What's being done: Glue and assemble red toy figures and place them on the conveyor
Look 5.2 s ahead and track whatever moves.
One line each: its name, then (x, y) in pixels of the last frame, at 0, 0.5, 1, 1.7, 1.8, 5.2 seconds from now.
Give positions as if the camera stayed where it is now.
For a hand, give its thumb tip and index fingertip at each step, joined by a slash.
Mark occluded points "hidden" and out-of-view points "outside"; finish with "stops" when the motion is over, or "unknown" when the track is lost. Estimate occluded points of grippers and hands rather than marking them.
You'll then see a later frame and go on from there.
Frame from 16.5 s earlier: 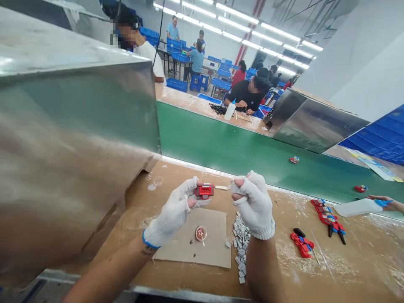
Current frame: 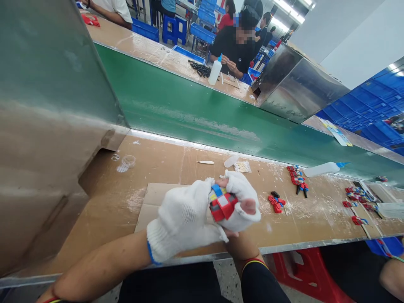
red toy figure with blue and yellow head: (222, 205) (214, 180) (221, 194) (223, 208) (223, 208) hidden
left hand: (234, 220)/(213, 189) (209, 186)/(216, 177) (227, 206)/(218, 184) (225, 214)/(211, 200) (224, 214)/(209, 202) unknown

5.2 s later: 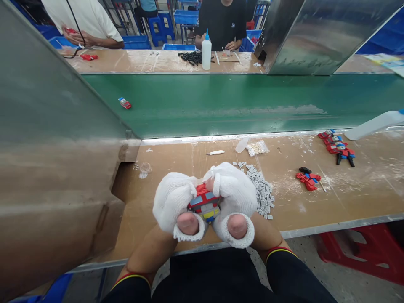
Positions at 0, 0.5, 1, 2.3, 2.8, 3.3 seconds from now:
red toy figure with blue and yellow head: hidden (207, 206) (205, 200) (215, 179) (218, 182) (211, 180)

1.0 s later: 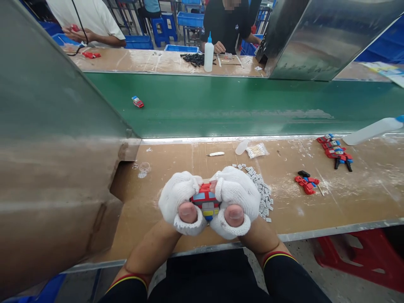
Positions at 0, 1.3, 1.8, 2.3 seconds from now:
red toy figure with blue and yellow head: (206, 201) (216, 180) (218, 183) (212, 181)
right hand: (229, 212)/(208, 201) (237, 185)/(208, 174) (235, 177)/(213, 177) (219, 184)/(207, 171)

